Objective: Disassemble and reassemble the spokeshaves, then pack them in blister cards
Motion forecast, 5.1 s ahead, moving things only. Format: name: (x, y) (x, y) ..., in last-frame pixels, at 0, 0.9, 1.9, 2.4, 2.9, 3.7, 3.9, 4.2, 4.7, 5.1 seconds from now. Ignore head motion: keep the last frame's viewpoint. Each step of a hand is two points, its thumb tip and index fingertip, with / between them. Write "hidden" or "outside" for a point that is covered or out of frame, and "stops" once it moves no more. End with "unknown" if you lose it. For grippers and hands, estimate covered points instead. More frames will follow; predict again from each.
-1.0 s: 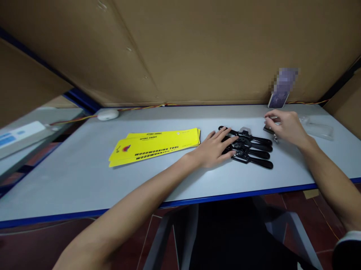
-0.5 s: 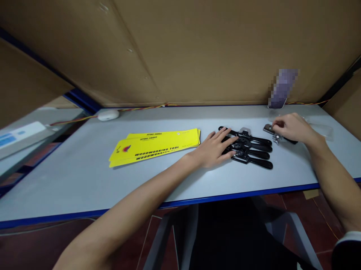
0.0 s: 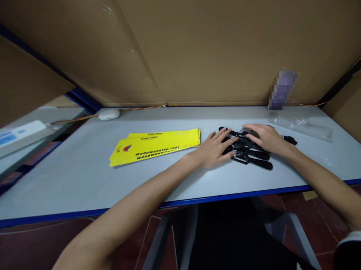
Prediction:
steel spokeshave blade: (246, 130) (268, 125) (268, 127) stops
black spokeshave cap iron: (289, 139) hidden hidden (294, 132) (291, 140) stops
right hand: (248, 134)/(242, 128) (271, 122)/(264, 119) (269, 130)/(264, 126) (289, 129)/(289, 128) (282, 130)/(285, 130) (267, 130)/(269, 124) (268, 130)/(272, 127) (269, 131)/(275, 130) (274, 118)/(283, 123) (275, 118)/(283, 125)

